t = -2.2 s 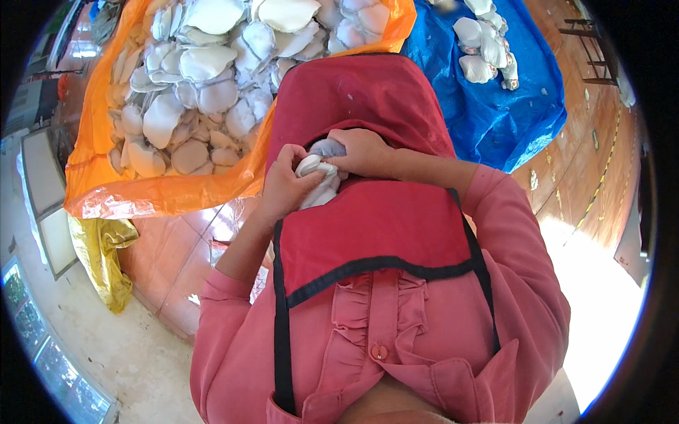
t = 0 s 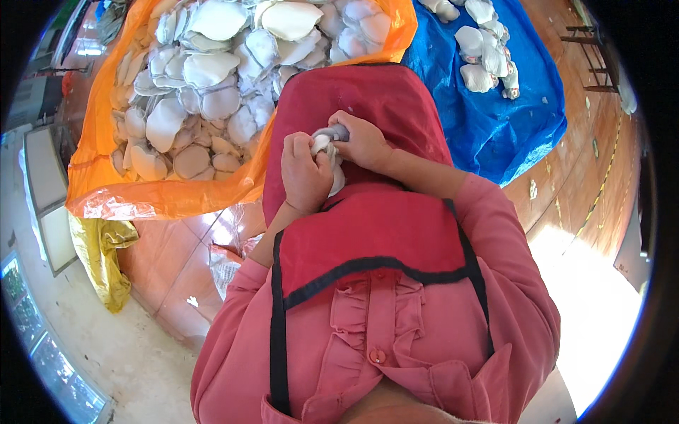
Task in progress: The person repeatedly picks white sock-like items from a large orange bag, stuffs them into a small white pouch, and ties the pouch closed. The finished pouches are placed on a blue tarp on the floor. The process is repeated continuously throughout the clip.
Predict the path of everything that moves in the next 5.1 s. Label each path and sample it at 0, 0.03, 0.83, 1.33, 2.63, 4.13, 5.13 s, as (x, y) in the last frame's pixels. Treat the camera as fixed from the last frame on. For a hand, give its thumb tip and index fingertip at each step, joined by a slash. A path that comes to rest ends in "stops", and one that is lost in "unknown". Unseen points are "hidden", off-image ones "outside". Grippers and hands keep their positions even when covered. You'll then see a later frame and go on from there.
grey and white plush toy cover: (329, 152) (329, 152) (337, 169) (342, 171) (355, 164) (351, 176) (353, 164)
left hand: (321, 150)/(312, 142) (322, 152)/(313, 144) (325, 176)/(317, 161) (332, 186)/(326, 171) (345, 162)/(341, 153) (339, 178)/(332, 168) (334, 168)/(329, 161)
right hand: (329, 147)/(333, 129) (329, 147)/(333, 129) (334, 151)/(330, 144) (333, 147)/(337, 153) (350, 139)/(347, 142) (348, 162)/(352, 145) (345, 156)/(335, 131)

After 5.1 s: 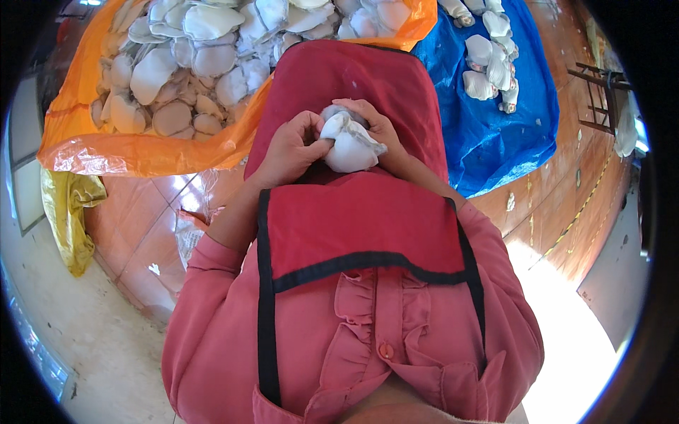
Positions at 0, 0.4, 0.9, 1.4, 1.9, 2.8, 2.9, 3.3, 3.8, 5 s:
grey and white plush toy cover: (349, 141) (325, 131) (318, 150) (322, 143) (323, 141) (323, 135) (323, 135) (334, 124) (320, 116) (314, 117)
left hand: (329, 142)/(325, 134) (310, 126)/(301, 120) (305, 148)/(303, 134) (310, 150)/(301, 136) (307, 144)/(298, 131) (309, 137)/(306, 118) (309, 138)/(307, 116) (324, 127)/(313, 114) (315, 134)/(298, 108) (312, 104)/(302, 93)
right hand: (341, 131)/(336, 104) (340, 131)/(329, 101) (322, 155)/(323, 125) (324, 143)/(326, 120) (330, 141)/(319, 118) (322, 124)/(323, 106) (325, 122)/(324, 104) (336, 116)/(345, 101) (347, 118)/(336, 103) (326, 117)/(329, 107)

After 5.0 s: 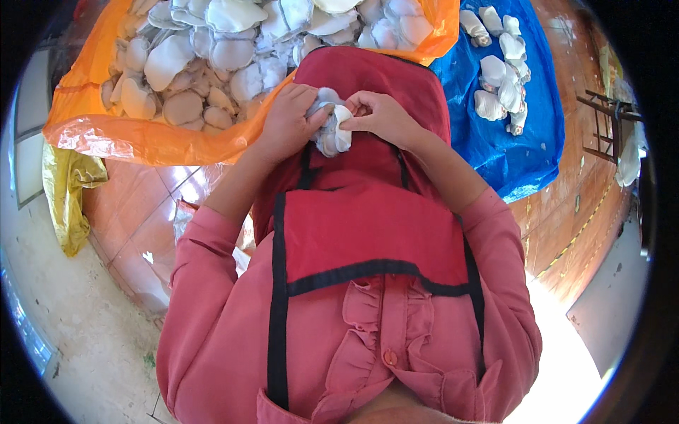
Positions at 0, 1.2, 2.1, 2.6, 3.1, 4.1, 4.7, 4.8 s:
grey and white plush toy cover: (330, 123) (330, 104) (333, 104) (332, 102) (330, 105) (332, 139) (314, 102) (311, 95)
left hand: (329, 110)/(320, 98) (317, 91)/(313, 94) (330, 108)/(310, 75) (332, 120)/(317, 74) (327, 107)/(330, 81) (325, 140)/(317, 108) (317, 105)/(319, 77) (312, 99)/(314, 74)
right hand: (342, 124)/(345, 114) (349, 110)/(355, 99) (341, 103)/(352, 94) (342, 104)/(351, 91) (355, 112)/(342, 91) (344, 120)/(355, 110) (335, 113)/(342, 95) (335, 114)/(339, 94)

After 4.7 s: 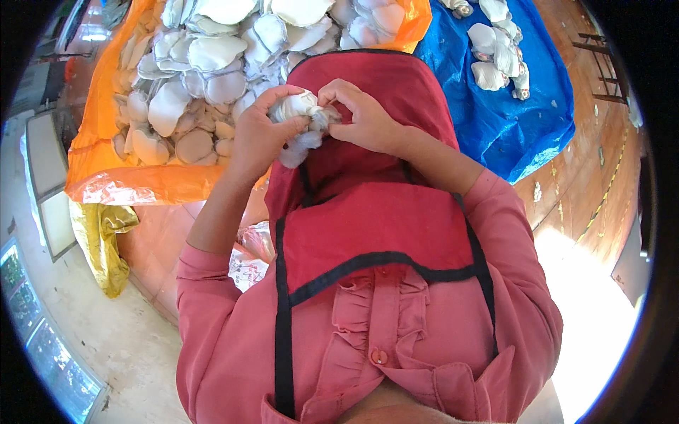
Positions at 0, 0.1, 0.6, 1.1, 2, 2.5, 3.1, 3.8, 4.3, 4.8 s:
grey and white plush toy cover: (301, 121) (297, 114) (303, 122) (320, 123) (331, 121) (324, 125) (319, 111) (317, 119) (315, 132) (304, 142)
left hand: (304, 123)/(300, 96) (299, 118)/(295, 94) (295, 109)/(286, 86) (309, 121)/(290, 76) (321, 128)/(310, 92) (316, 120)/(304, 84) (312, 140)/(302, 110) (313, 133)/(301, 108) (299, 130)/(295, 116) (285, 134)/(285, 117)
right hand: (324, 126)/(326, 108) (324, 127)/(323, 106) (327, 106)/(337, 96) (345, 100)/(347, 88) (335, 92)/(351, 84) (341, 105)/(350, 89) (348, 109)/(348, 90) (340, 130)/(333, 113) (321, 142)/(321, 123) (320, 140)/(310, 128)

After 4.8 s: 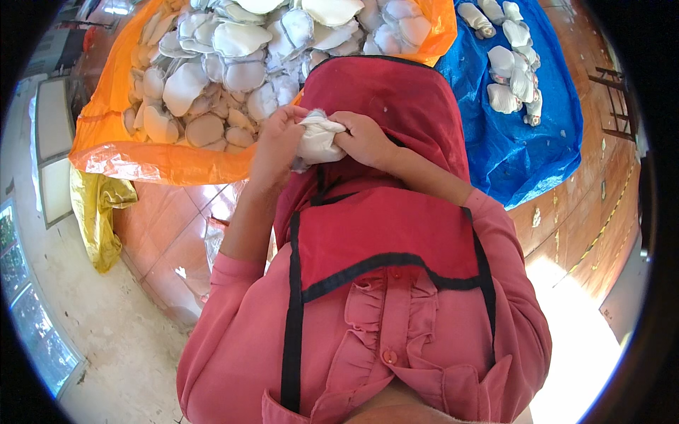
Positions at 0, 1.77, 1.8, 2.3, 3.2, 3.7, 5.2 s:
grey and white plush toy cover: (318, 139) (302, 110) (308, 111) (330, 135) (332, 127) (327, 122) (325, 135)
left hand: (302, 128)/(303, 111) (312, 120)/(297, 121) (317, 123)/(302, 124) (298, 98)/(304, 118) (292, 88)/(299, 113) (278, 84)/(297, 98) (307, 94)/(295, 105)
right hand: (334, 138)/(326, 126) (327, 136)/(323, 121) (328, 133)/(325, 122) (347, 122)/(332, 127) (356, 134)/(333, 125) (339, 155)/(328, 137) (347, 123)/(346, 127)

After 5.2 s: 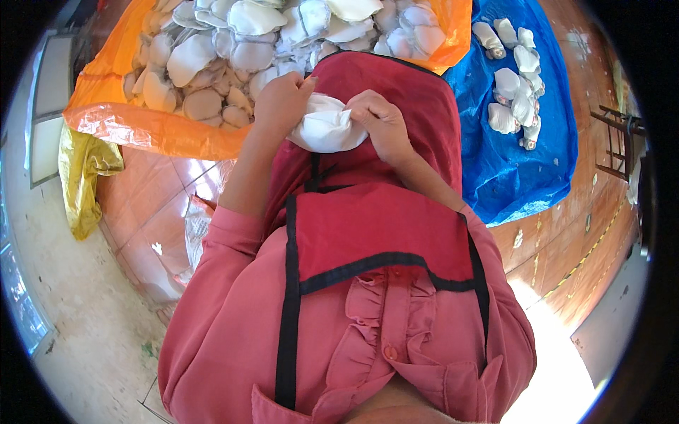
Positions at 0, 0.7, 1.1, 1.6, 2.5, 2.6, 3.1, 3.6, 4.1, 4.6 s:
grey and white plush toy cover: (326, 123) (322, 125) (332, 137) (334, 131) (323, 109) (323, 108) (339, 109) (341, 113) (319, 98) (317, 96)
left hand: (314, 80)/(299, 90) (317, 153)/(319, 149) (327, 151)/(325, 131) (334, 150)/(333, 117) (340, 127)/(327, 100) (343, 125)/(330, 97) (341, 118)/(344, 102) (355, 138)/(355, 105) (341, 116)/(326, 93) (327, 94)/(322, 85)
right hand: (350, 114)/(349, 118) (351, 114)/(341, 116) (359, 102)/(341, 102) (333, 132)/(332, 95) (352, 100)/(345, 104) (357, 95)/(352, 101) (356, 85)/(356, 95) (359, 96)/(354, 98) (360, 110)/(355, 98) (350, 108)/(353, 102)

